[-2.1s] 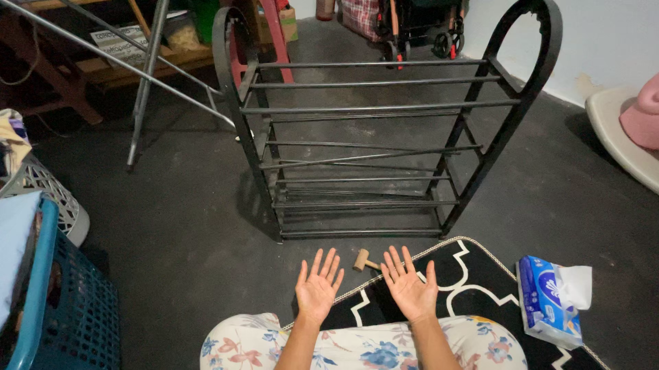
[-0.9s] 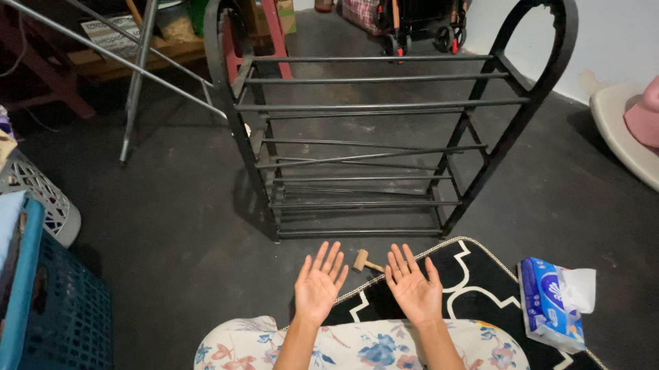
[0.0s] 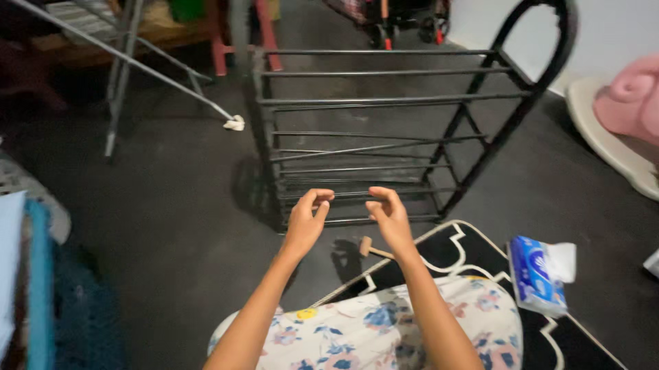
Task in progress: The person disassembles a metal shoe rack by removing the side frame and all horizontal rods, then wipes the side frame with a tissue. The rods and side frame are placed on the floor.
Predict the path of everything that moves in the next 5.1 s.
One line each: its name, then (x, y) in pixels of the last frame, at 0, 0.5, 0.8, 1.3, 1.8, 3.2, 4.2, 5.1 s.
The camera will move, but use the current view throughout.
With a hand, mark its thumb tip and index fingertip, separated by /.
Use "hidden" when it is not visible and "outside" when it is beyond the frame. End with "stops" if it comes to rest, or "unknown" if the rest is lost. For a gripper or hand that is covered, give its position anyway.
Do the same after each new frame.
black arched side frame: (489, 115) (489, 115) (480, 127) (470, 132) (462, 144) (491, 145) (490, 151) (464, 149)
black shoe rack body (side frame with rods): (263, 134) (263, 134) (249, 138) (232, 132) (212, 132) (216, 150) (205, 134) (190, 138)
black metal rod: (386, 72) (386, 72) (386, 72) (386, 72) (386, 72) (312, 108) (321, 111) (308, 118)
left hand: (326, 202)/(329, 193) (371, 216)/(370, 197) (367, 223)/(367, 203) (346, 221)/(346, 211) (380, 192)/(389, 181) (423, 117)/(435, 110) (429, 141)/(426, 134) (380, 166)/(396, 145)
right hand: (369, 202)/(371, 190) (431, 206)/(454, 192) (442, 189)/(453, 178) (420, 204)/(430, 196) (402, 212)/(413, 198) (452, 141)/(456, 128) (466, 151)/(488, 129) (490, 135)/(498, 116)

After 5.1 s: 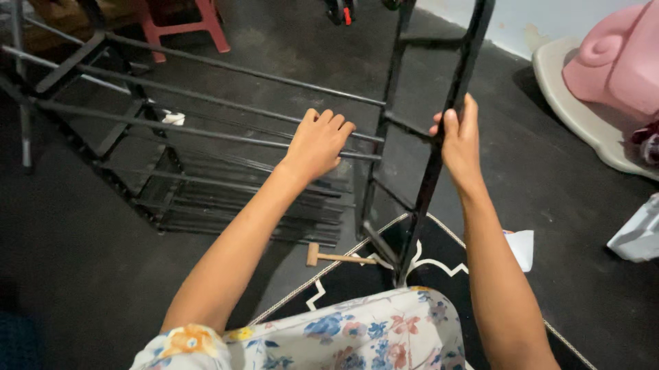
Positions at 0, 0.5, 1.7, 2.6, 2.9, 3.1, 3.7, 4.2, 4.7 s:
black arched side frame: (414, 132) (403, 158) (388, 185) (376, 184) stops
black shoe rack body (side frame with rods): (98, 134) (112, 142) (113, 122) (113, 122) (113, 122) (113, 122) (134, 135) (120, 144) (117, 140)
black metal rod: (211, 134) (211, 134) (211, 134) (211, 134) (211, 134) (211, 134) (211, 134) (245, 157) (257, 174)
black metal rod: (232, 105) (242, 114) (236, 109) stops
left hand: (334, 153)/(348, 129) (332, 152)/(343, 137) (334, 240)/(336, 225) (337, 241)/(337, 225) (309, 233)/(315, 226) (260, 226)/(263, 217) (140, 169)/(118, 161) (134, 188)/(111, 179) (119, 163)/(111, 157)
right hand: (450, 113)/(459, 92) (431, 139)/(444, 131) (401, 188)/(417, 174) (378, 215)/(389, 196) (341, 222)/(344, 206) (334, 215)/(338, 210) (256, 174)/(249, 151) (219, 160)/(219, 142) (222, 164)/(226, 156)

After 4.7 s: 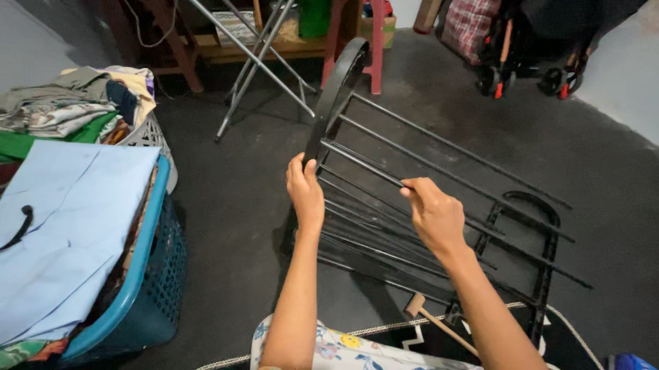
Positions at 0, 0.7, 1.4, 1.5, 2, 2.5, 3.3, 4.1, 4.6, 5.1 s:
black arched side frame: (515, 262) (515, 262) (515, 262) (515, 262) (515, 262) (515, 262) (532, 247) (545, 264) stops
black shoe rack body (side frame with rods): (321, 144) (319, 141) (303, 144) stops
black metal rod: (453, 213) (460, 218) (602, 231) (601, 236) (506, 253) (488, 252) (499, 253) (475, 248) (498, 240) (498, 240)
left hand: (310, 160)/(304, 154) (306, 163)/(301, 157) (475, 280)/(483, 268) (493, 297)/(494, 277) (484, 289)/(480, 291) (470, 295)/(465, 287) (464, 295)/(470, 278) (462, 288)/(459, 277) (461, 288)/(470, 283) (339, 198)/(338, 179)
right hand: (401, 189)/(405, 183) (431, 193)/(433, 199) (572, 236)/(591, 210) (576, 240)/(594, 216) (480, 276)/(504, 261) (474, 276)/(476, 267) (483, 272)/(487, 262) (465, 271)/(466, 259) (495, 260)/(502, 260) (432, 181)/(439, 162)

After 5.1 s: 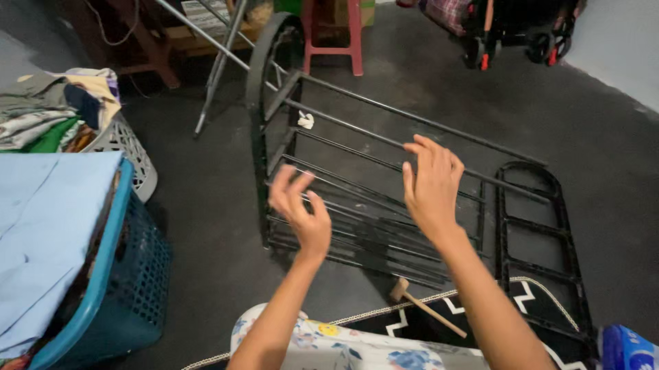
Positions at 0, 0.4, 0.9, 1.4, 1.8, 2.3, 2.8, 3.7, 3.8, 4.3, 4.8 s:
black shoe rack body (side frame with rods): (276, 139) (278, 127) (278, 128) (273, 128) (276, 130) (276, 127) (277, 130) (267, 122) (268, 121) (266, 127) (266, 127)
black metal rod: (412, 149) (411, 155) (409, 156) (406, 161) (410, 157) (404, 159) (416, 165) (433, 189) (436, 189) (541, 173) (557, 198)
left hand: (314, 192)/(310, 173) (270, 157)/(270, 133) (276, 163)/(270, 135) (281, 147)/(266, 150) (263, 136)/(252, 125) (267, 132)/(259, 128) (266, 131)/(257, 129) (258, 127)/(251, 126) (260, 128)/(253, 126) (352, 200)/(344, 186) (466, 281)/(465, 265)
right hand: (406, 168)/(410, 149) (392, 149)/(404, 147) (392, 152)/(402, 150) (385, 150)/(385, 159) (377, 147)/(377, 148) (345, 148)/(357, 131) (357, 134)/(361, 149) (392, 154)/(388, 170) (396, 155)/(393, 169) (559, 160)/(547, 155) (579, 183)/(568, 177)

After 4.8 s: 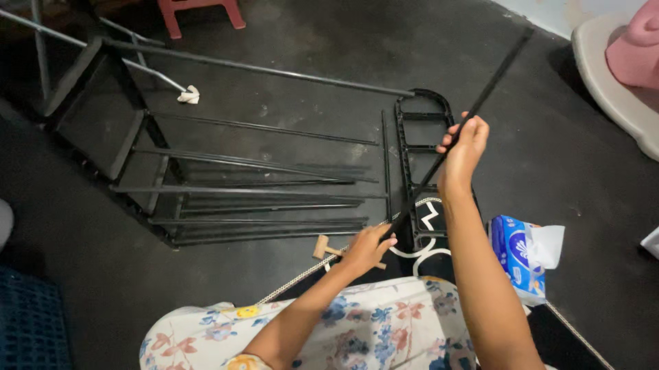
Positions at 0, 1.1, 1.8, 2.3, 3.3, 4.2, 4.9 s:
black metal rod: (456, 139) (383, 191) (361, 201) stops
black metal rod: (263, 69) (263, 69) (263, 69) (263, 69) (332, 120) (399, 175) (386, 194)
left hand: (395, 238)/(391, 223) (386, 238)/(383, 222) (355, 227)/(364, 226) (137, 162)/(117, 147) (111, 145)/(89, 140) (305, 217)/(305, 193) (300, 222)/(302, 202)
right hand: (473, 119)/(464, 115) (379, 215)/(389, 195) (386, 169)/(387, 160) (293, 124)/(291, 97) (317, 98)/(320, 114) (394, 178)/(393, 159) (389, 175)/(392, 162)

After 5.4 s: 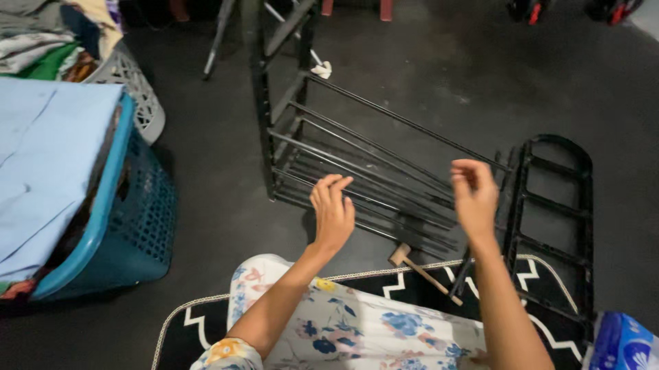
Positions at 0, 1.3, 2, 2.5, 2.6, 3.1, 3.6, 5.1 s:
black metal rod: (376, 180) (424, 198) (538, 176) (502, 201) (500, 201) (501, 208) (501, 208) hidden
black metal rod: (386, 152) (386, 152) (386, 152) (386, 152) (386, 152) (386, 152) (386, 152) (500, 167)
left hand: (348, 200)/(347, 178) (274, 141)/(264, 131) (362, 202)/(368, 188) (401, 225)/(409, 215) (400, 224)/(409, 213) (394, 214)/(401, 202) (325, 172)/(326, 157) (311, 163)/(275, 148)
right hand: (458, 174)/(457, 164) (409, 178)/(406, 181) (524, 182)/(542, 166) (494, 194)/(499, 181) (491, 197)/(489, 186) (484, 195)/(489, 188) (443, 167)/(447, 160) (501, 163)/(494, 153)

